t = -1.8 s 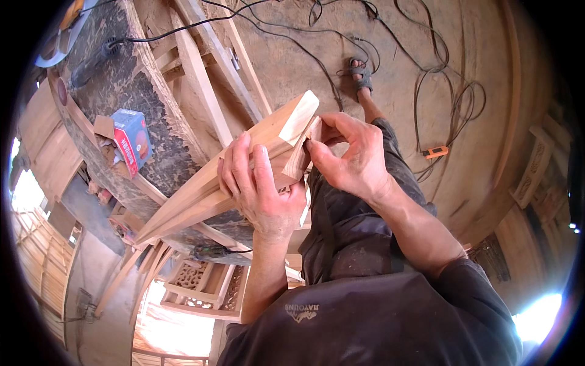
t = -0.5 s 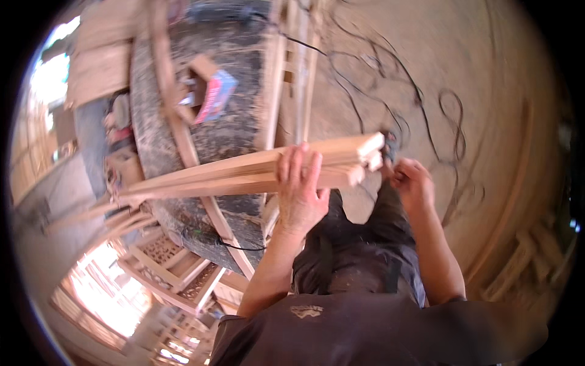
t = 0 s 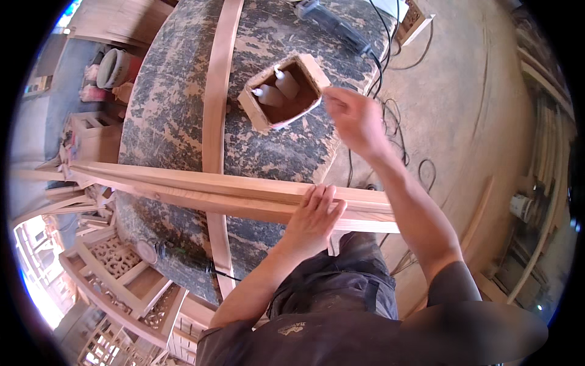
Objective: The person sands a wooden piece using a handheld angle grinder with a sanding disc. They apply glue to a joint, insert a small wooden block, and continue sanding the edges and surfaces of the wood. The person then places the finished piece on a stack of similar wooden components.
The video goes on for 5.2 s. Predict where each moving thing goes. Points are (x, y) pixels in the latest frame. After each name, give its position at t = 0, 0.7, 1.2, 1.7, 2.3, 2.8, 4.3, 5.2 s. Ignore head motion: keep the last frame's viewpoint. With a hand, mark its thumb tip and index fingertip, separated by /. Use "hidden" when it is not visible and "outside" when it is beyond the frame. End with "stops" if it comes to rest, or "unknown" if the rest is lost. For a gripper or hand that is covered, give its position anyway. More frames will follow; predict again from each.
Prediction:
long curved wooden piece with notched end: (242, 196) (224, 199) (248, 202) (275, 195) (269, 187) (269, 185) (271, 187) (271, 191)
small white glue bottle: (286, 83) (271, 78) (324, 146) (404, 241) (402, 231) (406, 231) (414, 232) (411, 237)
left hand: (329, 224)/(343, 200) (338, 222)/(341, 205) (327, 222)/(331, 206) (318, 213)/(330, 186) (324, 211)/(328, 184) (322, 210)/(328, 183) (328, 211)/(330, 186) (329, 213)/(330, 188)
right hand: (332, 103)/(327, 94) (260, 89)/(279, 83) (312, 164)/(333, 134) (396, 244)/(405, 236) (398, 234)/(401, 236) (405, 236)/(405, 237) (411, 235)/(414, 237) (408, 240)/(407, 236)

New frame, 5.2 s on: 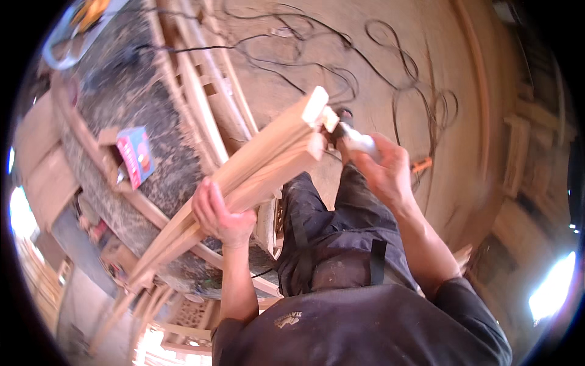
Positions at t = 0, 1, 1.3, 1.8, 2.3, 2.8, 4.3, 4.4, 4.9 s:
long curved wooden piece with notched end: (229, 188) (207, 182) (207, 182) (207, 182) (207, 182) (207, 182) (217, 178) stops
angle grinder with orange sanding disc: (213, 278) (213, 278) (215, 273) (278, 270) (416, 205) (403, 208) (379, 184) stops
left hand: (246, 191)/(214, 178) (226, 271)/(224, 292) (221, 266)/(219, 266) (304, 290)/(292, 252) (391, 217)/(381, 195) (402, 219)/(398, 197) (257, 193)/(224, 154) (258, 193)/(227, 152) (259, 189)/(230, 154)
right hand: (357, 152)/(357, 145) (163, 165)/(147, 147) (247, 256)/(231, 253) (294, 290)/(276, 248) (415, 215)/(394, 184) (387, 233)/(377, 207) (379, 205)/(368, 189) stops

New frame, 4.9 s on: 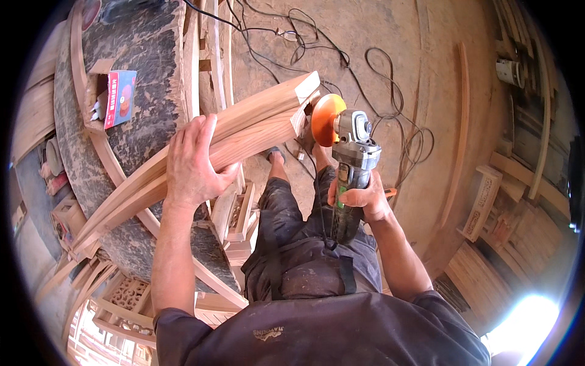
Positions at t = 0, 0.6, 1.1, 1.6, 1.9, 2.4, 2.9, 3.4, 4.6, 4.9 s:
long curved wooden piece with notched end: (187, 156) (187, 157) (189, 159) (190, 158) (191, 156) (191, 156) (190, 156) (187, 157) (177, 160) (164, 154)
angle grinder with orange sanding disc: (350, 168) (348, 163) (354, 169) (353, 166) (351, 161) (351, 160) (349, 158) (351, 159) (374, 176) (393, 176)
left hand: (229, 161)/(212, 114) (228, 160)/(213, 113) (227, 159)/(213, 114) (224, 158)/(211, 112) (225, 158)/(211, 112) (225, 158)/(211, 113) (224, 157)/(212, 113) (224, 157)/(212, 113) (223, 155)/(213, 112) (215, 158)/(205, 104)
right hand: (345, 198)/(336, 181) (344, 197)/(335, 181) (347, 205)/(340, 177) (348, 199)/(340, 182) (344, 196)/(338, 177) (345, 196)/(337, 178) (344, 197)/(336, 178) (345, 198)/(336, 181) (369, 207)/(354, 186) (385, 207)/(371, 177)

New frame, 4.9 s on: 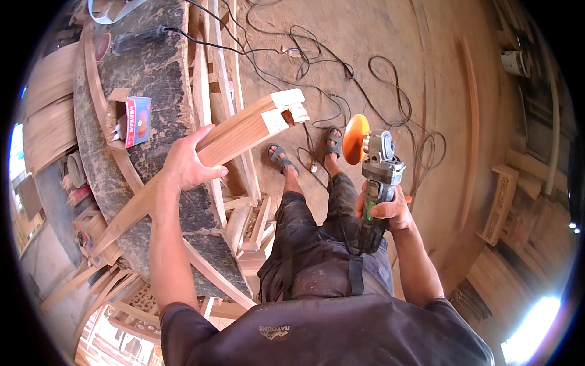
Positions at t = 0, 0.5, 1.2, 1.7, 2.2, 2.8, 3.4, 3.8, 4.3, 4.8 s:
long curved wooden piece with notched end: (183, 169) (173, 147) (172, 136) (172, 136) (172, 136) (158, 144) (183, 139) (180, 156) (186, 180) (195, 177)
angle grinder with orange sanding disc: (378, 181) (374, 178) (248, 221) (263, 216) (227, 243) (175, 265) (177, 263) (172, 267) stops
left hand: (222, 172)/(211, 126) (194, 126)/(178, 112) (231, 232)/(247, 192) (261, 232)/(273, 204) (256, 223)/(256, 201) (174, 244)/(177, 247) (180, 250)/(179, 256) (181, 228)/(176, 233) (193, 167)/(200, 164) (201, 162)/(206, 163)
right hand: (375, 212)/(365, 184) (373, 212)/(360, 182) (263, 249)/(247, 209) (280, 245)/(262, 210) (282, 249)/(254, 200) (241, 126)/(199, 102) (228, 123)/(207, 107) (218, 159)/(198, 132) (251, 178)/(231, 148) (326, 124)/(321, 121)

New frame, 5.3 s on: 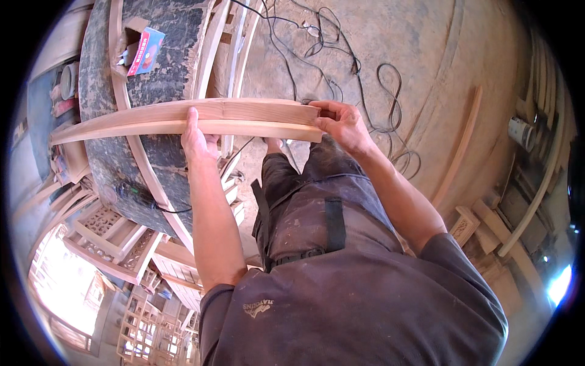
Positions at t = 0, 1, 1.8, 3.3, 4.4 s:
long curved wooden piece with notched end: (183, 117) (163, 105) (163, 105) (230, 76) (242, 70)
angle grinder with orange sanding disc: (137, 197) (130, 194) (313, 178) (388, 110) (379, 106)
left hand: (191, 109)/(195, 110) (147, 184)/(142, 196) (320, 212)/(332, 175) (247, 108)/(239, 105) (250, 102)/(242, 101)
right hand: (315, 119)/(309, 107) (331, 152)/(331, 141) (336, 229)/(295, 184) (402, 147)/(391, 121) (390, 144)/(385, 125)

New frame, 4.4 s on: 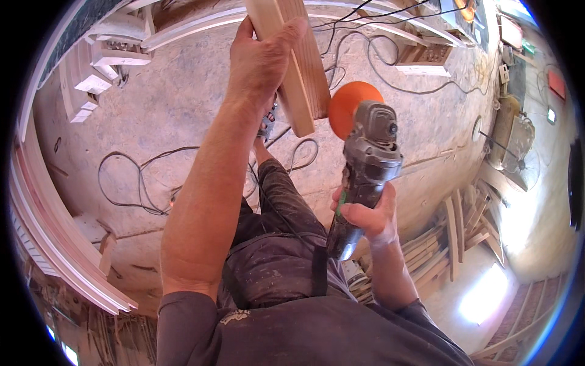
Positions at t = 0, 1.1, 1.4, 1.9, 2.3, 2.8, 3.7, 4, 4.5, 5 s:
long curved wooden piece with notched end: (274, 14) (270, 15) (258, 9) outside outside outside outside outside outside outside
angle grinder with orange sanding disc: (366, 169) (357, 162) (381, 168) (366, 198) (363, 200) (354, 203) (336, 201) (338, 198) stops
left hand: (299, 24)/(277, 17) (297, 23)/(276, 18) (307, 50)/(263, 23) (309, 110)/(303, 97) (293, 112)/(286, 103) (317, 43)/(320, 19) (274, 37)/(259, 17) (278, 42)/(247, 20) (305, 76)/(260, 33) (265, 89)/(264, 42)
right hand: (342, 206)/(343, 185) (338, 202)/(339, 177) (364, 197)/(361, 173) (359, 219)/(352, 200) (356, 220)/(350, 200) (347, 227)/(337, 203) (340, 220)/(321, 194) (344, 217)/(323, 193) stops

